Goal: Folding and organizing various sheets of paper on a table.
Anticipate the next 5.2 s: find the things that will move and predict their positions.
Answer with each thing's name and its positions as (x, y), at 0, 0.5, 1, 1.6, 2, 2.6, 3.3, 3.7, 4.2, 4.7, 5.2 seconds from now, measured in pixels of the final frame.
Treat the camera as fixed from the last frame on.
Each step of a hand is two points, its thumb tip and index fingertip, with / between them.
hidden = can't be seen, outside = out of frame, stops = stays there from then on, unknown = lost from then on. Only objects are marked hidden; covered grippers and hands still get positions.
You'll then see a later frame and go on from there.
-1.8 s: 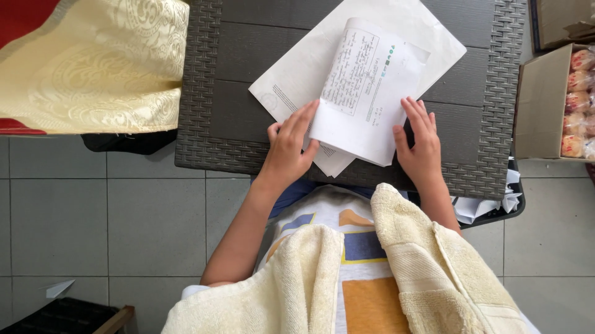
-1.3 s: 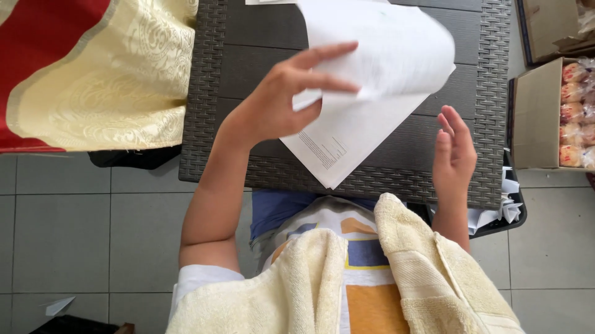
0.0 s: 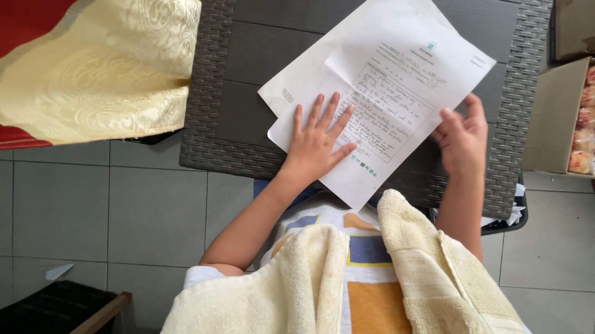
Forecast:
white sheet with handwriting and teal logo: (383, 104) (330, 131) (376, 108) (382, 103) (380, 103) (384, 92) (390, 89) stops
left hand: (357, 144)/(352, 106) (357, 147)/(345, 105) (355, 144)/(343, 105) (353, 145)/(347, 104) (324, 129)/(325, 105) (315, 161)/(317, 145) (323, 156)/(313, 124) stops
right hand: (447, 109)/(460, 91) (355, 187)/(330, 186) (440, 112)/(439, 101) (465, 63)/(470, 37) (465, 63)/(470, 37) (476, 56)/(484, 30) (486, 57)/(495, 33) (491, 53)/(490, 36) (493, 52)/(487, 36) (491, 51)/(486, 34) (486, 52)/(485, 34)

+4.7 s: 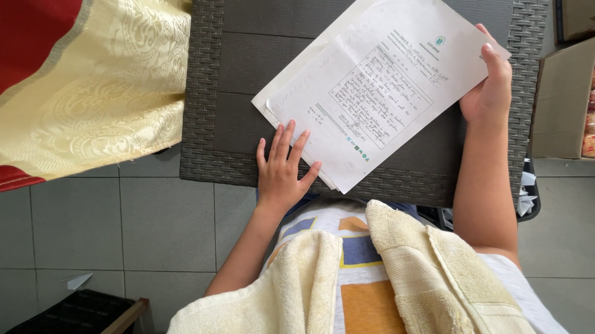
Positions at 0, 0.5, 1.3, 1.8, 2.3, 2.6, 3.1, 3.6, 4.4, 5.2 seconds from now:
white sheet with handwriting and teal logo: (385, 95) (385, 95) (345, 105) (343, 111) (343, 112) (340, 111) (340, 111) (342, 98) (350, 87) (349, 94)
left hand: (320, 162)/(308, 132) (320, 162)/(308, 132) (321, 162)/(302, 130) (319, 159)/(298, 125) (309, 148)/(295, 116) (311, 147)/(294, 115) (310, 147)/(293, 114) (312, 143)/(293, 111) (316, 130)/(298, 97) (309, 135)/(307, 98)
right hand: (485, 46)/(480, 28) (480, 47)/(478, 28) (361, 171)/(324, 149) (351, 177)/(323, 161) (342, 180)/(322, 166) (332, 186)/(322, 166) (334, 183)/(322, 167) (344, 168)/(326, 151) (341, 163)/(327, 146) (346, 162)/(329, 146)

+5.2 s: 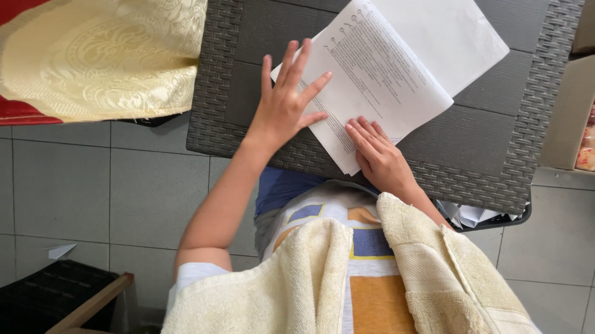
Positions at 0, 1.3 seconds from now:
white sheet with handwriting and teal logo: (374, 74) (364, 81)
left hand: (325, 115)/(330, 75) (334, 118)/(322, 98)
right hand: (361, 147)/(347, 128) (379, 89)/(397, 37)

